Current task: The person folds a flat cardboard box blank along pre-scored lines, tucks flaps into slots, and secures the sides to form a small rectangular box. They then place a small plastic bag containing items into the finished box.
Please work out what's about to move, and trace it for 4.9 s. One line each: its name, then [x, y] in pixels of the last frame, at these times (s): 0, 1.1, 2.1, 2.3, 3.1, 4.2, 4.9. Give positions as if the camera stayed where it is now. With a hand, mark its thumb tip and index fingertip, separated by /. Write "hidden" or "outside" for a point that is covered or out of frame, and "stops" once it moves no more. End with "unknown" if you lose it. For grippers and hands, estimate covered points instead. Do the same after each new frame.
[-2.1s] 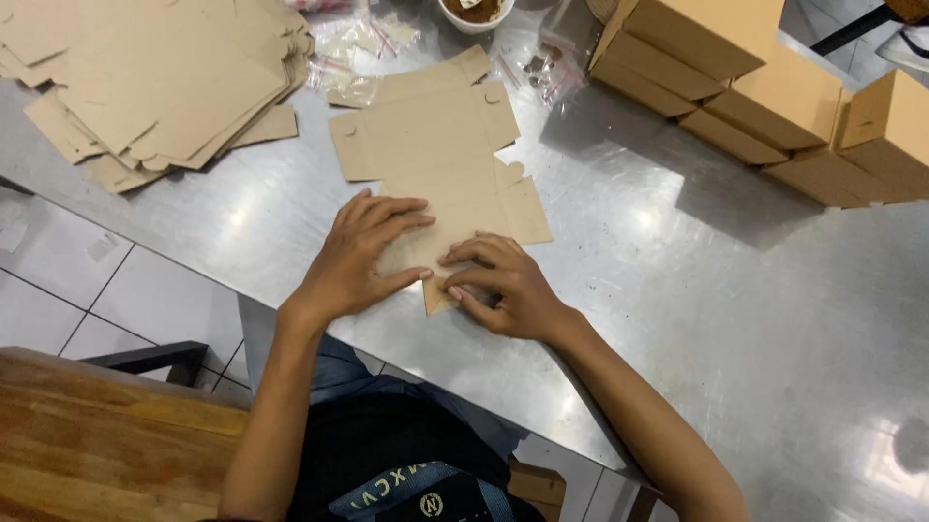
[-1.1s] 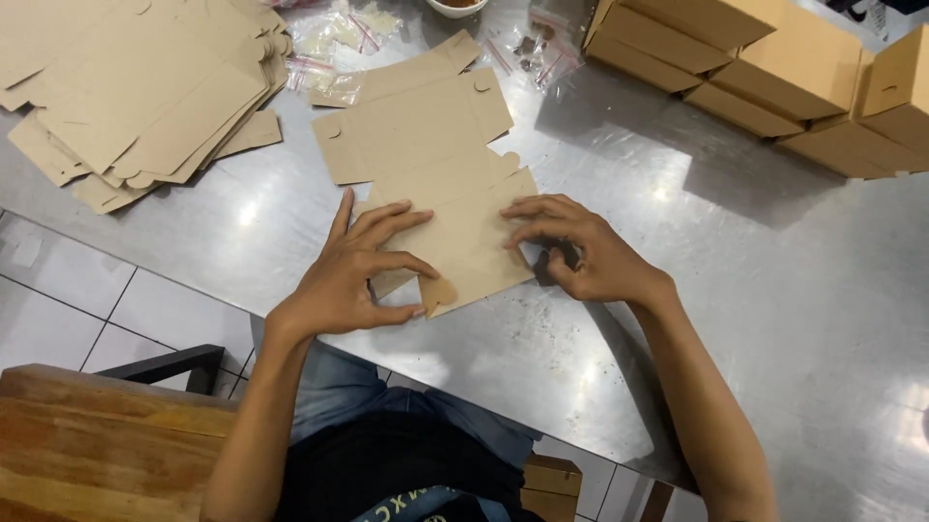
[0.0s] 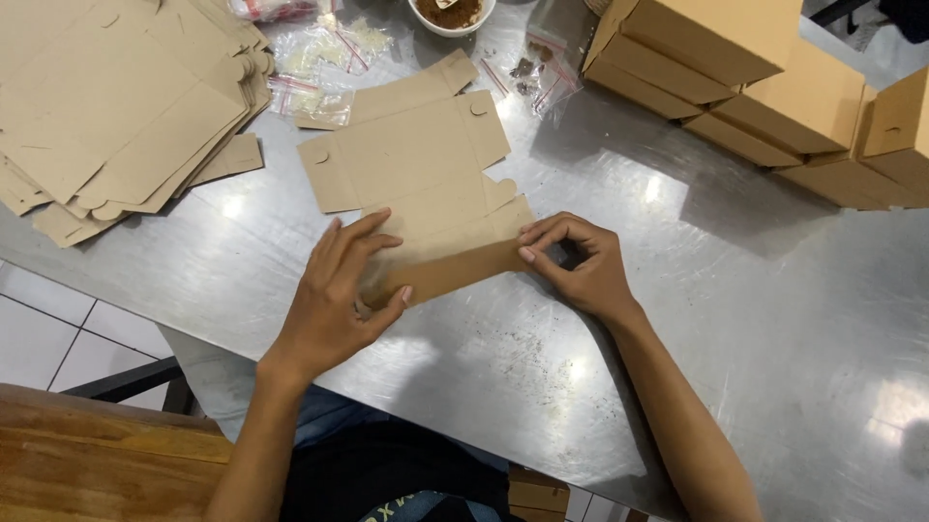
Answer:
left hand: [409, 292]/[401, 243] [498, 304]/[490, 261] [498, 312]/[504, 273] [498, 317]/[503, 274] [497, 317]/[488, 263] [494, 315]/[485, 262] [367, 333]/[356, 290]
right hand: [517, 253]/[528, 253] [496, 257]/[515, 195] [496, 236]/[514, 177] [496, 247]/[513, 177] [493, 244]/[513, 175] [498, 254]/[511, 179] [484, 280]/[447, 254]

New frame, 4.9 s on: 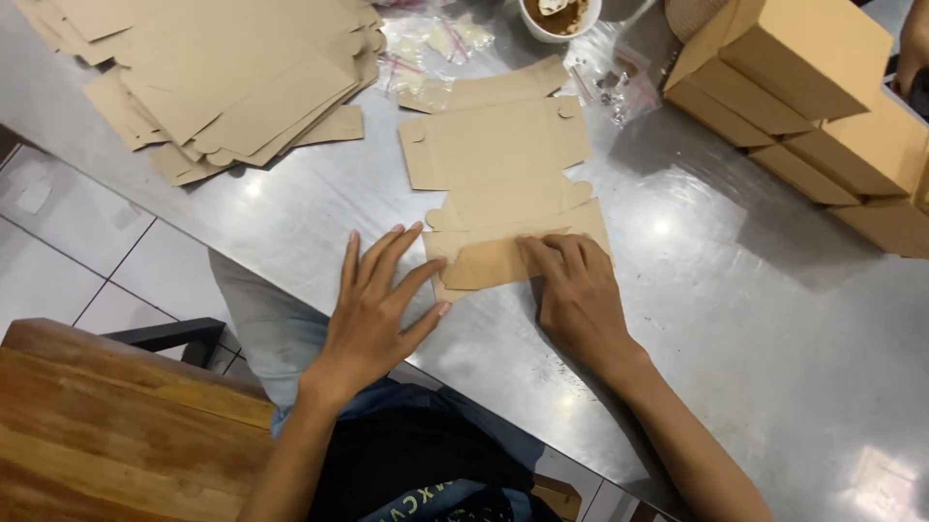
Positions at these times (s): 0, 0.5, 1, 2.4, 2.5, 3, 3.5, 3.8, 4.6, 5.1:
left hand: [447, 306]/[444, 263] [461, 304]/[458, 267] [454, 300]/[444, 252] [487, 302]/[482, 269] [484, 300]/[483, 267] [471, 253]/[472, 211] [484, 275]/[474, 208] [475, 258]/[474, 206] [481, 278]/[476, 205] [479, 272]/[477, 208]
right hand: [553, 273]/[523, 243] [497, 306]/[484, 260] [497, 306]/[486, 261] [498, 308]/[497, 259] stops

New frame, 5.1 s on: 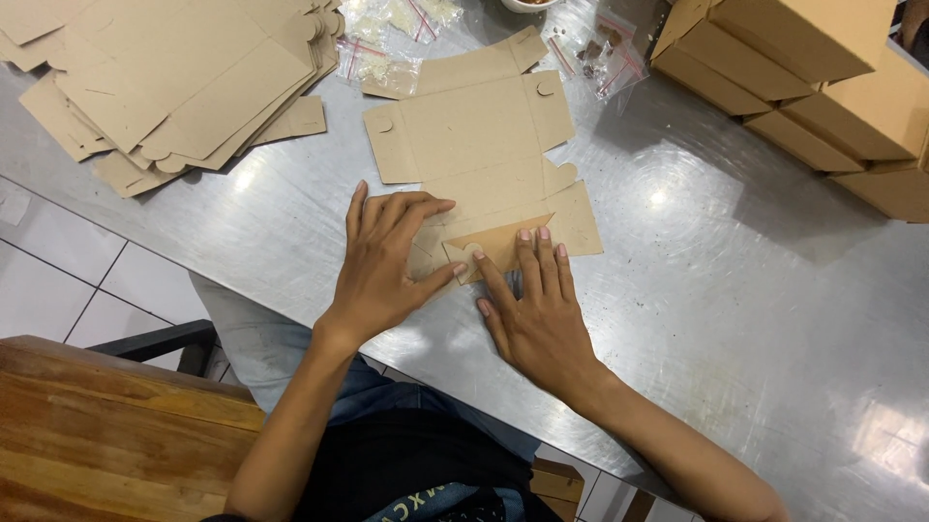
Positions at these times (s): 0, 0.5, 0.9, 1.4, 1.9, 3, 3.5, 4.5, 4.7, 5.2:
flat brown cardboard box blank: [482, 168] [482, 170] [482, 171] [483, 171] [483, 173] [514, 177] [521, 206] [532, 178] [532, 179] [534, 192]
left hand: [459, 270]/[452, 202] [446, 246]/[452, 206] [441, 238]/[451, 208] [460, 263]/[454, 219] [453, 257]/[451, 224] [541, 325]/[584, 325] [636, 267]/[664, 265] [606, 272]/[616, 249] [607, 263]/[614, 250] [539, 215]/[545, 178]
right hand: [480, 304]/[476, 252] [480, 304]/[476, 253] [479, 304]/[475, 254] [481, 304]/[476, 253] [497, 298]/[497, 249] [648, 246]/[663, 213] [640, 278]/[628, 268] [669, 228]/[663, 235] [670, 229]/[663, 236] [657, 233]/[686, 202]

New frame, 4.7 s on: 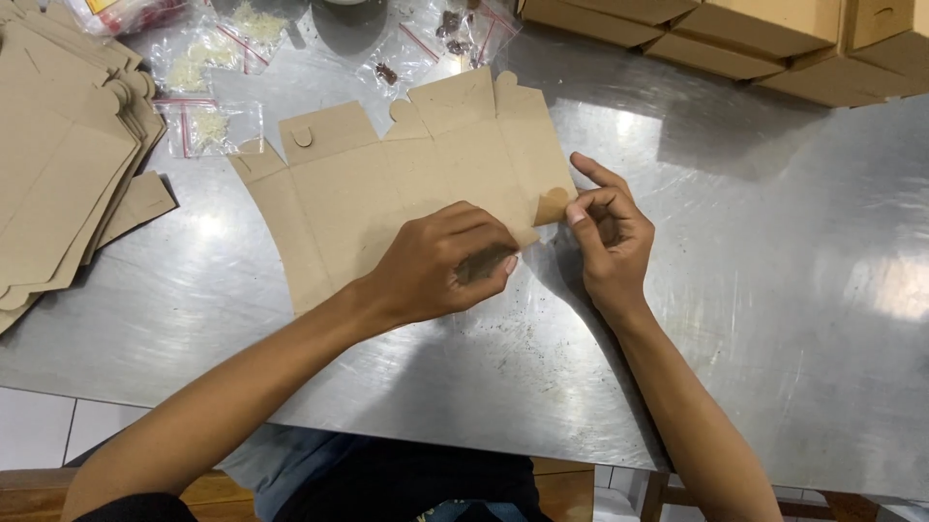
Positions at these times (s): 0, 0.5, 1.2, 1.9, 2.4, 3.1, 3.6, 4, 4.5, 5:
flat brown cardboard box blank: [411, 193] [428, 200] [399, 218] [388, 218] [399, 215] stops
left hand: [512, 264]/[518, 248] [437, 225]/[432, 183] [421, 265]/[441, 182] [411, 195]/[423, 111] [450, 288]/[425, 115] stops
right hand: [575, 204]/[572, 212] [566, 209]/[590, 167] [519, 276]/[477, 218] [442, 264]/[426, 244] [456, 258]/[461, 82] [441, 188]/[469, 69] [442, 179]/[470, 63] [450, 238]/[471, 66] [448, 241]/[459, 73] [444, 173]/[466, 57]

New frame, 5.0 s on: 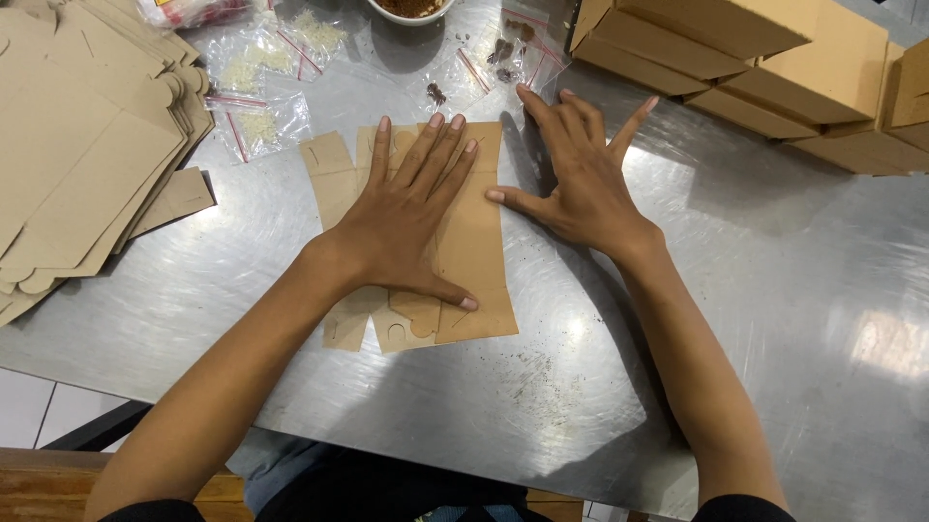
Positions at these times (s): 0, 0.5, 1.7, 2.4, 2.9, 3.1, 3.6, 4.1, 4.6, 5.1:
left hand: [477, 313]/[476, 142] [476, 314]/[476, 145] [477, 313]/[476, 142] [476, 313]/[477, 143] [477, 315]/[477, 143] [476, 314]/[478, 143] [476, 314]/[478, 143] [475, 314]/[476, 144] [397, 150]/[368, 143] [398, 181]/[377, 165]
right hand: [487, 198]/[523, 89] [486, 216]/[528, 87] [484, 234]/[523, 91] [482, 199]/[524, 87] [489, 279]/[522, 106] [491, 295]/[515, 114] [477, 245]/[514, 95] [482, 179]/[514, 88] [485, 182]/[518, 98] [469, 287]/[515, 165]

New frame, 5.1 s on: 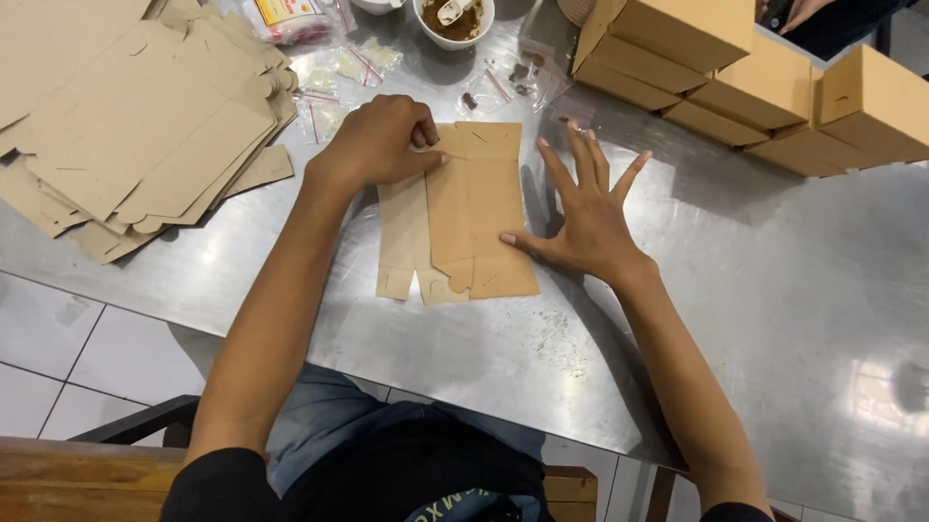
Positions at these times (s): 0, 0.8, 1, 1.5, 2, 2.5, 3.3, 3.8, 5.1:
flat brown cardboard box blank: [462, 212] [461, 208] [475, 205] [504, 199] [514, 191] [505, 203] [530, 207] [540, 209] [532, 212]
left hand: [441, 160]/[425, 148] [486, 100]/[483, 111] [499, 97]/[519, 103] [543, 154]/[556, 154] [532, 155]/[545, 160] [409, 140]/[381, 124] [473, 59]/[484, 103] [516, 150]/[514, 159] [486, 231]/[508, 124]
right hand: [502, 240]/[538, 142] [552, 180]/[543, 157] [599, 165]/[579, 151] [604, 169]/[600, 147] [628, 158]/[624, 145] [523, 240]/[510, 217] [531, 205]/[514, 181] [601, 161]/[592, 149] [524, 217]/[519, 180]

